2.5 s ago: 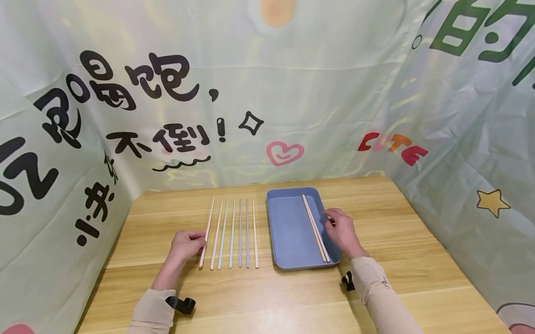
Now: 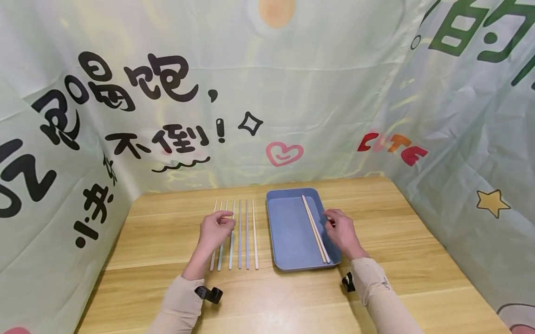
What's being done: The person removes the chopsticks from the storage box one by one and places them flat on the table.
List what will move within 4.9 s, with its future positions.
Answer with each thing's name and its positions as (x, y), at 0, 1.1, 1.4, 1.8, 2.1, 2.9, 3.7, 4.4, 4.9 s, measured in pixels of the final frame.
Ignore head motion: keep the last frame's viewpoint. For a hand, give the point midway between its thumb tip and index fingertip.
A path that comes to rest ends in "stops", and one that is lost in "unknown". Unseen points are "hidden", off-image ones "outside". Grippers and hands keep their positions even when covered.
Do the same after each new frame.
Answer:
left hand: (237, 219) (280, 220) (291, 221) (303, 225) (309, 229) (318, 233) (321, 236) stops

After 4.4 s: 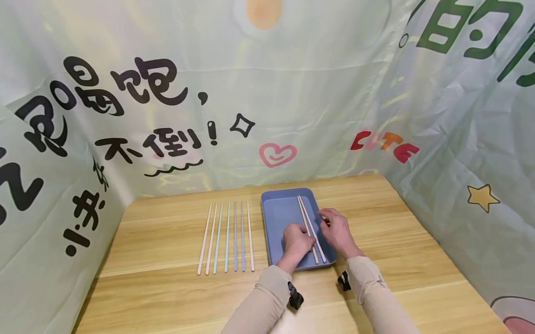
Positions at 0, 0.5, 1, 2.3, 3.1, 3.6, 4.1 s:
yellow chopstick: (308, 230) (306, 230) (303, 229) (265, 216) (227, 222) (209, 231) (201, 233)
left hand: (315, 238) (314, 240) (310, 235) (270, 223) (230, 230) (212, 237) (202, 242)

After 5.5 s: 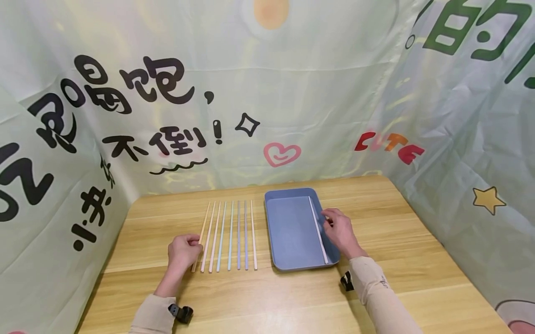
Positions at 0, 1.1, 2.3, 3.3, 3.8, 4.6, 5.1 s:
pale pink chopstick: (318, 229) (318, 229) (318, 229) (318, 229) (317, 229) (312, 228) (308, 223)
left hand: (202, 245) (224, 229) (305, 224) (325, 237) (325, 241) (321, 241) (316, 236)

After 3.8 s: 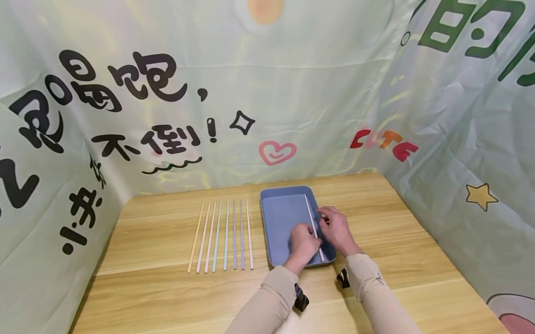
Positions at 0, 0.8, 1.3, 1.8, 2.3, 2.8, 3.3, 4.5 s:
pale pink chopstick: (313, 227) (308, 226) (304, 222) (290, 215) (270, 210) (247, 213) (221, 216) (188, 234)
left hand: (321, 239) (317, 239) (312, 235) (296, 227) (274, 221) (250, 225) (223, 228) (189, 246)

